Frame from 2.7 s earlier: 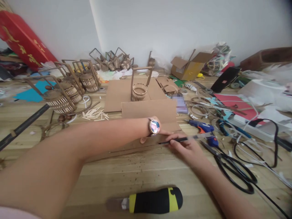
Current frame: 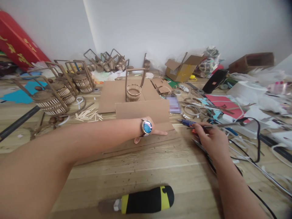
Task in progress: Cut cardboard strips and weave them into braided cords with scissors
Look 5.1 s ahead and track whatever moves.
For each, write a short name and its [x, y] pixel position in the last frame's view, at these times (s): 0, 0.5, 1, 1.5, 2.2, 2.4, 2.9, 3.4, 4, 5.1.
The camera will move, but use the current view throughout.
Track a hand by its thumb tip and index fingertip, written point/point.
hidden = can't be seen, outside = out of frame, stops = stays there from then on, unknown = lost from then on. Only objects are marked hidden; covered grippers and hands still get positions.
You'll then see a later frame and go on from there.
black and clear pen: [206, 127] [184, 140] [177, 142] [177, 142] [149, 147] [142, 148] [175, 144] [147, 142] [165, 140] [166, 143]
narrow cardboard strip: [142, 140] [141, 140] [143, 140] [144, 140] [150, 139] [149, 138] [149, 139] [149, 138] [149, 139] [140, 126]
large folded cardboard sheet with flap: [136, 116] [136, 116] [136, 116] [136, 116] [136, 116] [136, 116] [136, 116] [136, 116] [136, 116] [130, 130]
right hand: [192, 125]/[187, 125] [173, 133]/[169, 132] [167, 137]/[164, 135] [167, 138]/[163, 136] [132, 148]/[130, 150] [126, 150]/[123, 152] [156, 144]/[157, 144] [131, 145]/[131, 148] [149, 143]/[150, 147] [158, 138]/[157, 136]

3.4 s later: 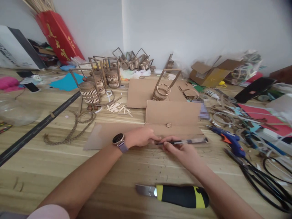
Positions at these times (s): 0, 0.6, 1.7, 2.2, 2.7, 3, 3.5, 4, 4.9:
black and clear pen: [182, 142] [201, 143] [198, 147] [211, 148] [164, 152] [180, 146] [190, 149] [189, 149] [188, 150]
narrow cardboard strip: [179, 138] [178, 139] [169, 126] [177, 118] [140, 140] [148, 140] [150, 140] [147, 140] [146, 140]
large folded cardboard sheet with flap: [159, 127] [159, 127] [159, 127] [175, 128] stops
left hand: [153, 140]/[158, 144] [153, 141]/[161, 141] [130, 150]/[138, 123] [150, 152]/[152, 127] [130, 144]/[134, 135] [127, 144]/[131, 141] [121, 143]/[126, 138] [115, 142]/[120, 136] [113, 143]/[118, 136]
right hand: [164, 141]/[162, 145] [182, 143]/[180, 147] [189, 140]/[186, 138] [198, 137]/[195, 135] [155, 143]/[152, 145] [168, 143]/[165, 141] [179, 141]/[176, 140] [178, 142]/[176, 140] [177, 143]/[174, 141]

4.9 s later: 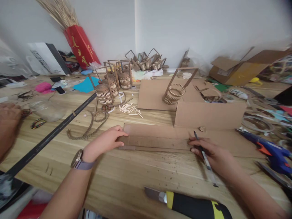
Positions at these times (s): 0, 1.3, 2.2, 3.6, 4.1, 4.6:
black and clear pen: [205, 158] [203, 157] [202, 156] [220, 155] [145, 146] [136, 147]
narrow cardboard strip: [156, 142] [153, 143] [155, 143] hidden [162, 144] [157, 143]
left hand: [123, 143]/[129, 137] [121, 144]/[124, 141] [121, 144]/[124, 141] unknown
right hand: [192, 149]/[189, 146] [192, 148]/[188, 146] [192, 147]/[187, 145] [195, 141]/[186, 134] [129, 147]/[127, 147] [123, 146]/[121, 147]

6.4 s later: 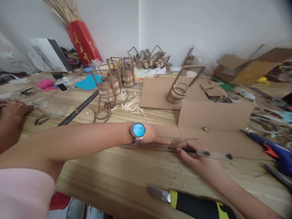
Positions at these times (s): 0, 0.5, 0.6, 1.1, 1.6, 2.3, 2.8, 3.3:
black and clear pen: [202, 153] [244, 156] [246, 157] [220, 151] [218, 135] [196, 130] stops
narrow cardboard strip: [165, 142] [164, 143] [165, 142] [164, 141] [164, 139] [165, 128] [162, 124] [162, 124]
black and yellow utility knife: [192, 204] [192, 204] [192, 204] [192, 204] [192, 204] [179, 193] [195, 186] [190, 190]
left hand: [140, 141]/[165, 145] [143, 140]/[169, 145] [140, 140]/[169, 145] [151, 146]/[159, 140] [133, 142]/[169, 144] [151, 123]/[151, 122] [135, 143]/[141, 137] [133, 140]/[140, 135]
right hand: [178, 148]/[178, 153] [212, 150]/[215, 157] [210, 150]/[213, 157] [196, 148]/[199, 154] [216, 138]/[215, 139] [185, 198]/[176, 189] [183, 173]/[181, 181] [187, 199]/[170, 171]

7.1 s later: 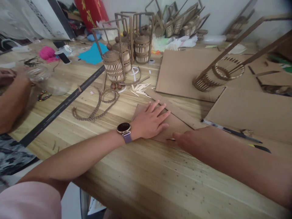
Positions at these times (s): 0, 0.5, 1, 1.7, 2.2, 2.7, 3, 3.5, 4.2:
black and yellow utility knife: hidden hidden hidden [251, 151] [269, 160] [289, 169] [288, 171] outside outside
left hand: [168, 125]/[168, 112] [168, 125]/[168, 112] [170, 121]/[172, 107] [171, 122]/[170, 109] [171, 122]/[170, 109] [170, 122]/[170, 109] [175, 124]/[176, 110] [185, 129]/[184, 112] unknown

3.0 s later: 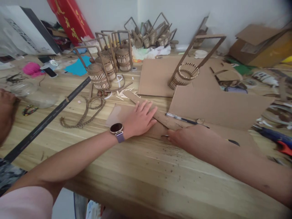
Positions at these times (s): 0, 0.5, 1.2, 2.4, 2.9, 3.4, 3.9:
black and yellow utility knife: [232, 142] [237, 144] [246, 148] [257, 151] [230, 149] [207, 148] [191, 147]
left hand: [156, 121]/[156, 108] [164, 124]/[163, 110] unknown

